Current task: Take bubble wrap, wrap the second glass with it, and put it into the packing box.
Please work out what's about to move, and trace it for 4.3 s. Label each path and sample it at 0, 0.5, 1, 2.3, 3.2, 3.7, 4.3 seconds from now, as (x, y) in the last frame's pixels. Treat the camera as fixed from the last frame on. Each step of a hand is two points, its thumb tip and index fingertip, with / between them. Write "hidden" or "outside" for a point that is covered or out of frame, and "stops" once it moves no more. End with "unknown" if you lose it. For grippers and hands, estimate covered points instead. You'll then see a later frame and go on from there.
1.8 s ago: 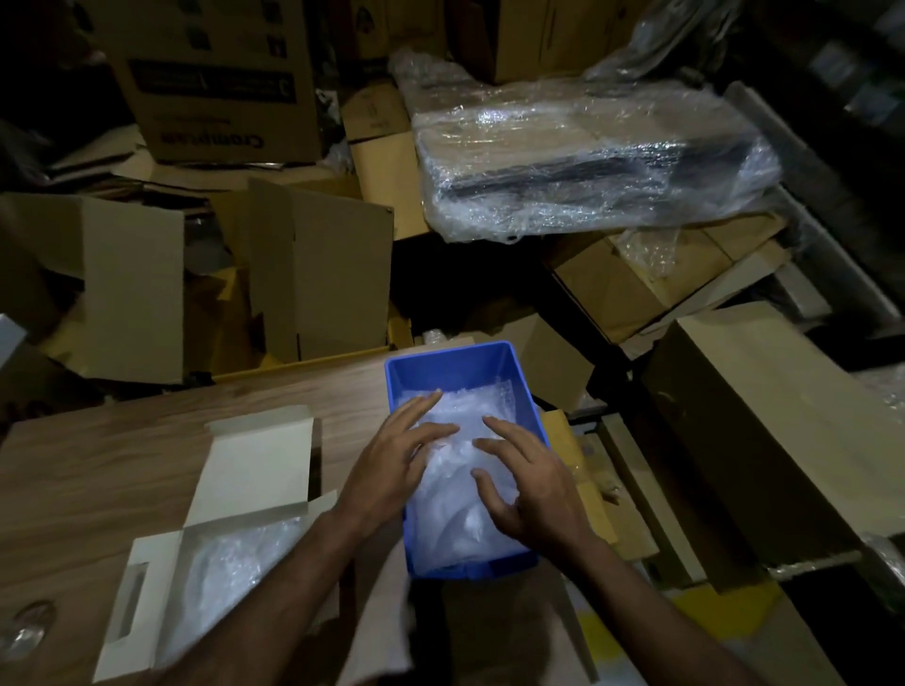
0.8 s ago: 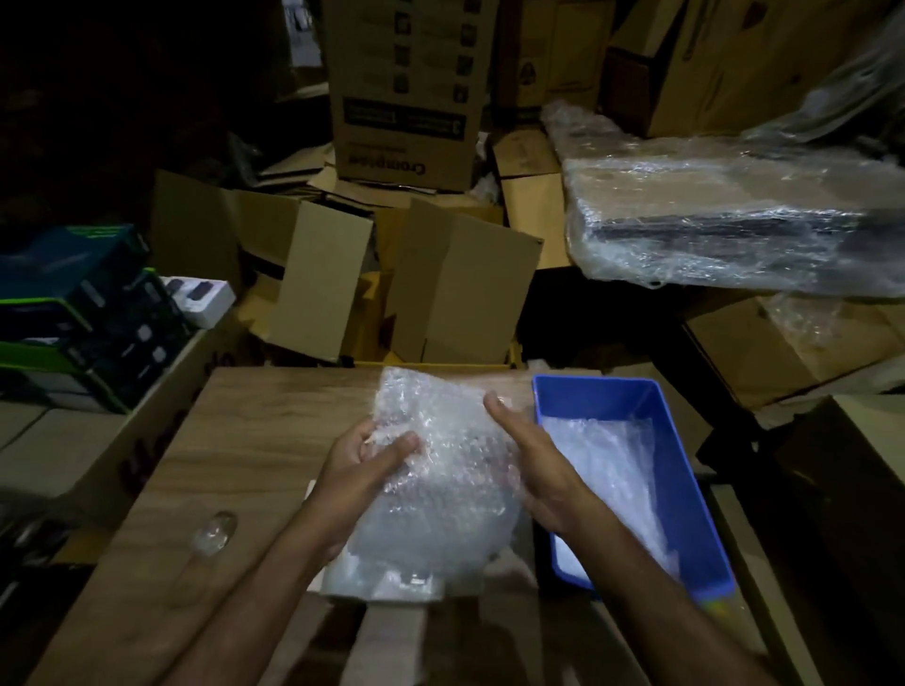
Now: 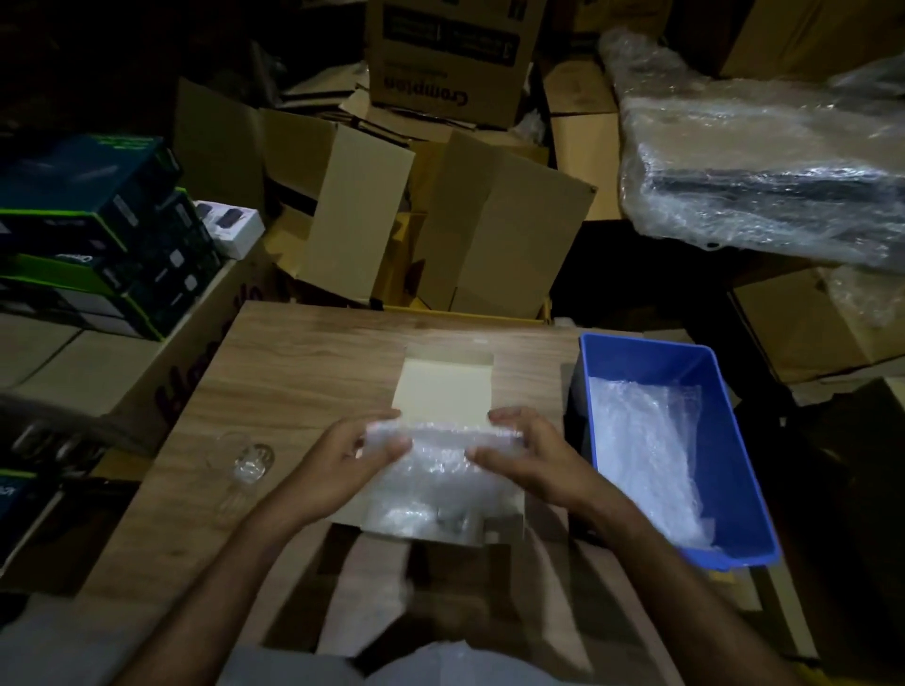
clear drinking glass: (243, 460) (243, 460) (243, 460) (243, 460) (270, 447) (314, 468) (348, 471)
bubble wrap sheet: (441, 464) (433, 478) (424, 470) (338, 463) (270, 432) (301, 436) (327, 462)
left hand: (415, 442)/(409, 442) (400, 495)/(389, 466) (394, 464)/(395, 436) (310, 479)/(309, 453) (268, 460)/(248, 407) (308, 486)/(297, 413) (351, 486)/(335, 430)
right hand: (472, 445)/(473, 435) (452, 454)/(454, 423) (442, 471)/(442, 443) (339, 468)/(349, 444) (286, 433)/(289, 419) (325, 436)/(323, 425) (344, 452)/(331, 449)

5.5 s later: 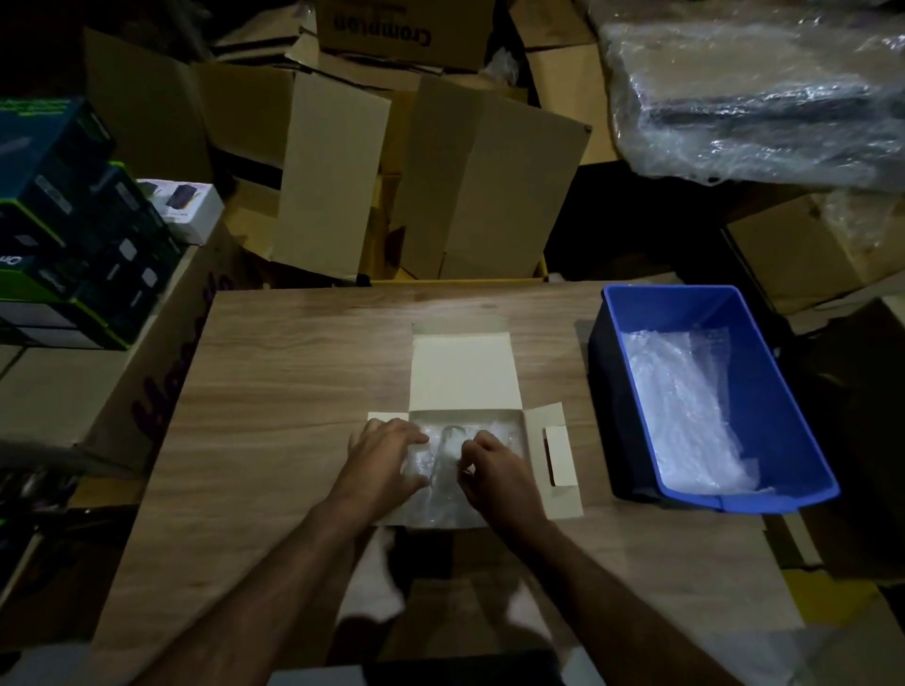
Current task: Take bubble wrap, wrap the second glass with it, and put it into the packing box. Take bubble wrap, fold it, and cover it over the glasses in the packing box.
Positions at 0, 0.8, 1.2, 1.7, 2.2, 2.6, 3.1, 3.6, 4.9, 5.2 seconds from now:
clear drinking glass: (413, 464) (441, 469) stops
bubble wrap sheet: (686, 407) (686, 407) (686, 407) (686, 407) (686, 407) (686, 407) (686, 397) (731, 409) (797, 422) (846, 404)
left hand: (432, 473)/(430, 429) (443, 494)/(453, 458) (450, 500)/(454, 446) (589, 424)/(579, 384) (677, 421)/(660, 369) (669, 420)/(667, 372) (666, 421)/(666, 373) (698, 432)/(671, 369) (734, 420)/(712, 422) (724, 425)/(694, 412)
right hand: (464, 475)/(468, 469) (494, 464)/(490, 445) (495, 462)/(490, 422) (636, 414)/(643, 369) (691, 476)/(684, 402) (688, 440)/(679, 434) (686, 435)/(677, 430) (746, 398)/(737, 393) (821, 366)/(818, 359) (891, 344)/(884, 327)

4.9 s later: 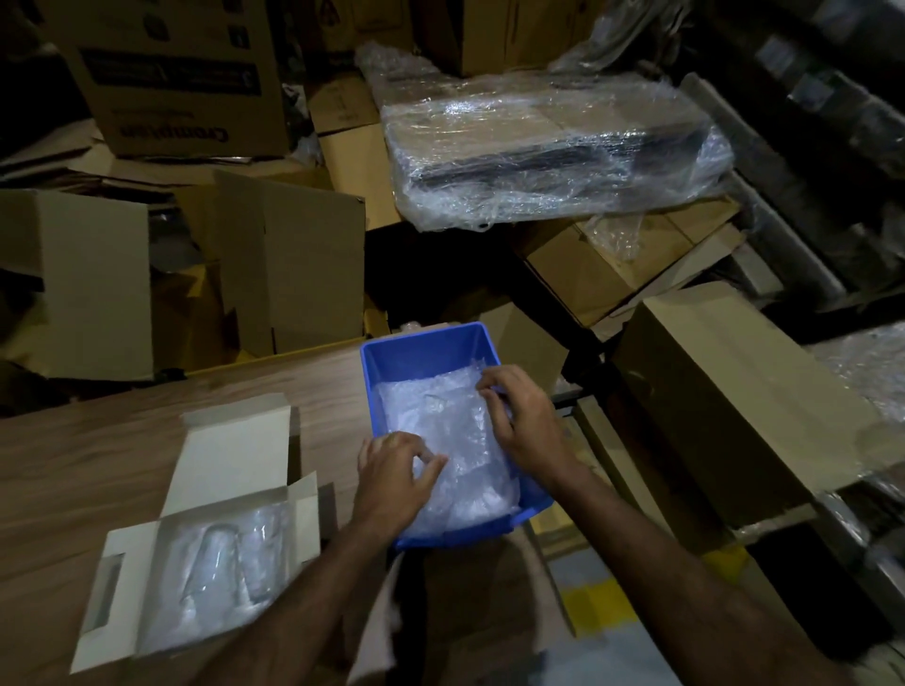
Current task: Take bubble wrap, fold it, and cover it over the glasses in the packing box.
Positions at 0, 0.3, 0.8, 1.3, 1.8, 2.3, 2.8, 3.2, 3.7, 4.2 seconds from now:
bubble wrap sheet: (455, 453) (459, 434) (417, 390) (201, 410) (115, 533) (41, 634) outside outside outside (37, 658)
left hand: (447, 456)/(433, 461) (444, 461)/(422, 454) (380, 344)/(370, 372) (155, 401)/(139, 388) (46, 569)/(64, 501) (14, 623)/(10, 578) outside/(13, 622) outside (17, 632)/(16, 620) (36, 603)/(69, 603)
right hand: (487, 393)/(481, 388) (503, 369)/(494, 356) (447, 319)/(453, 324) (204, 527)/(270, 428) (216, 450)/(268, 414) (199, 607)/(207, 543) (37, 553)/(48, 549) (64, 625)/(107, 584) (96, 615)/(114, 601) (145, 595)/(131, 599)

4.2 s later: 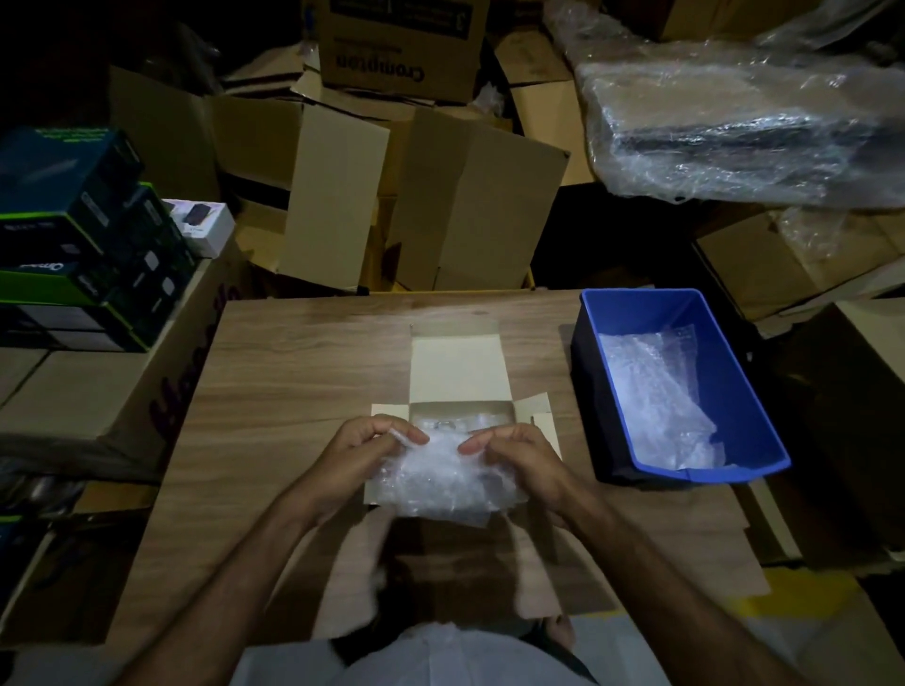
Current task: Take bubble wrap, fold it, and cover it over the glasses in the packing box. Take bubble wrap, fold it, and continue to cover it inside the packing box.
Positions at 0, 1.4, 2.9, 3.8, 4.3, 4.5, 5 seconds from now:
bubble wrap sheet: (441, 471) (459, 452) hidden (505, 439) (505, 439) hidden hidden
bubble wrap sheet: (659, 399) (659, 399) (659, 399) (658, 404) (722, 387) (710, 378) (610, 377)
left hand: (400, 435)/(424, 442) (452, 421)/(453, 423) (526, 414)/(524, 387) (652, 390)/(638, 361) (720, 367)/(686, 290) (699, 348)/(692, 316) (575, 328)/(590, 320)
right hand: (476, 451)/(462, 452) (466, 473)/(464, 470) (571, 418)/(579, 379) (710, 420)/(684, 387) (734, 359)/(736, 331) (723, 352)/(728, 331) (674, 334)/(655, 372)

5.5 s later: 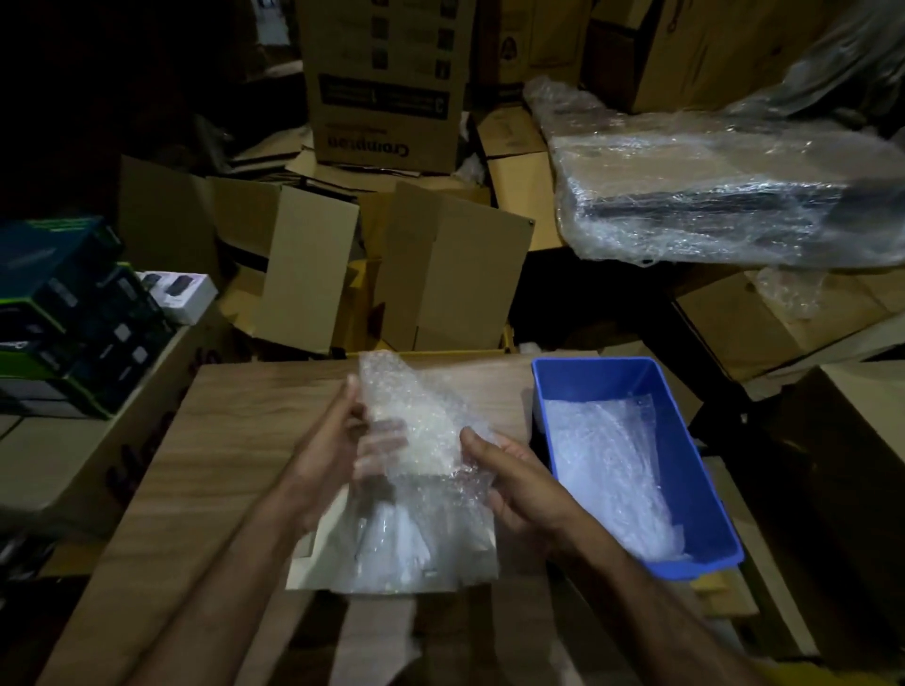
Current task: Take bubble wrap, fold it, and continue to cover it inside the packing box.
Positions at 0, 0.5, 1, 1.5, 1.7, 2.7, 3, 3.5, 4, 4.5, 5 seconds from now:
bubble wrap sheet: (424, 455) (417, 475) (405, 502) (402, 540) (400, 522) (396, 581) (409, 572) (449, 521) (452, 527) (449, 530) (448, 518)
left hand: (361, 386)/(388, 411) (366, 461)/(364, 413) (356, 484)/(347, 494) (341, 573)/(354, 522) (379, 525)/(387, 489) (364, 545)/(360, 543) (374, 549)/(391, 544) (431, 490)/(440, 491) (438, 505)/(449, 495) (431, 516)/(441, 500) (429, 515)/(447, 487)
right hand: (454, 435)/(443, 440) (465, 463)/(482, 413) (445, 472)/(452, 476) (423, 525)/(440, 475) (411, 503)/(421, 455) (426, 560)/(422, 555) (429, 558)/(422, 550) (431, 562)/(432, 554) (428, 571)/(429, 554) (417, 567)/(430, 531) (447, 535)/(448, 494)

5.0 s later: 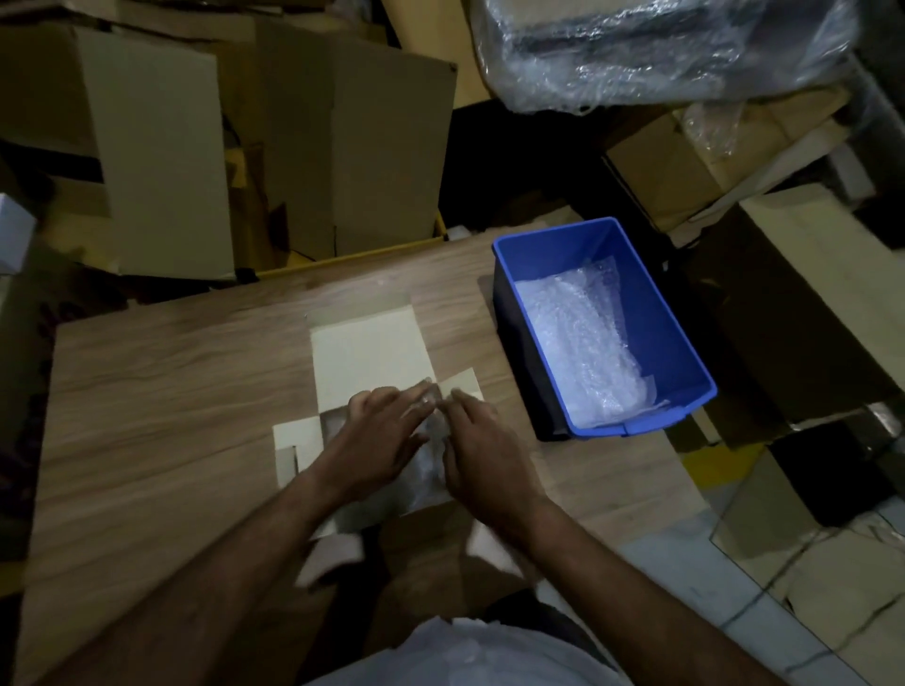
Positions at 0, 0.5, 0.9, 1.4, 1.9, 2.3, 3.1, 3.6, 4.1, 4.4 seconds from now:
bubble wrap sheet: (583, 344) (583, 344) (583, 344) (604, 356) (627, 334) (541, 327) (421, 459) (400, 464) (400, 480) (391, 517)
left hand: (424, 432)/(433, 398) (582, 369)/(562, 332) (559, 366)/(545, 324) (575, 371)/(560, 303) (590, 301)/(630, 279) (469, 279)/(451, 290) (309, 421)/(255, 369) (319, 487)/(302, 498) (361, 457)/(361, 439) (335, 476)/(274, 406)
right hand: (453, 448)/(443, 406) (600, 381)/(602, 332) (590, 377)/(573, 366) (624, 326)/(619, 327) (644, 360)/(638, 271) (578, 303)/(593, 335) (485, 385)/(484, 324) (474, 414)/(481, 405) (481, 346)/(404, 391) (411, 474)/(431, 374)

